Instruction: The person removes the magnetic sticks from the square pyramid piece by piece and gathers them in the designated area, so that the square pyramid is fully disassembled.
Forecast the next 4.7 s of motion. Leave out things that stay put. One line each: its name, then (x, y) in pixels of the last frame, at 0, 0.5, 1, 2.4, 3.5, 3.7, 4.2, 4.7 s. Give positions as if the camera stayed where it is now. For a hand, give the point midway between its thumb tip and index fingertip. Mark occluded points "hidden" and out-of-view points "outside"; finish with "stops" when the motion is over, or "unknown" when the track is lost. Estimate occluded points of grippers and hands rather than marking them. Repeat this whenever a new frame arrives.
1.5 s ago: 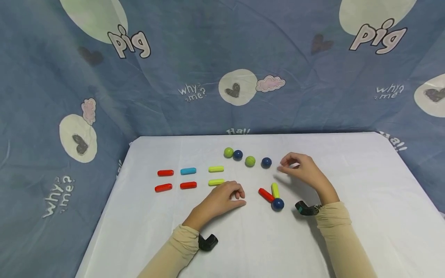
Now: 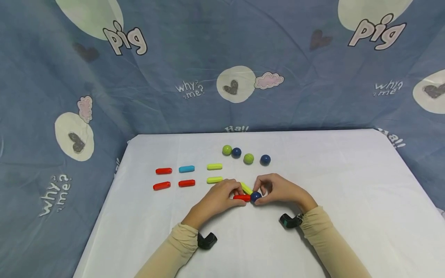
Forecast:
red magnetic stick: (241, 198) (238, 200) (212, 192) (162, 201) stops
left hand: (237, 199) (234, 201) (209, 195) (159, 203) (202, 201) (220, 199) (235, 195) (235, 196)

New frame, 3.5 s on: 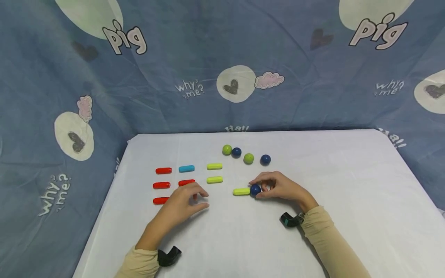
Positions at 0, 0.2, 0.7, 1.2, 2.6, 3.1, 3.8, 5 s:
yellow-green magnetic stick: (241, 192) (241, 193) (241, 193) (241, 194) (236, 198) (202, 198) (191, 197) (189, 197)
dark blue magnetic ball: (255, 190) (255, 191) (255, 191) (255, 192) (257, 191) (257, 190) (256, 190) (259, 173)
left hand: (202, 201) (220, 199) (235, 195) (235, 195) (230, 198) (197, 198) (186, 198) (182, 198)
right hand: (247, 190) (247, 190) (248, 191) (247, 192) (250, 190) (250, 190) (250, 190) (252, 173)

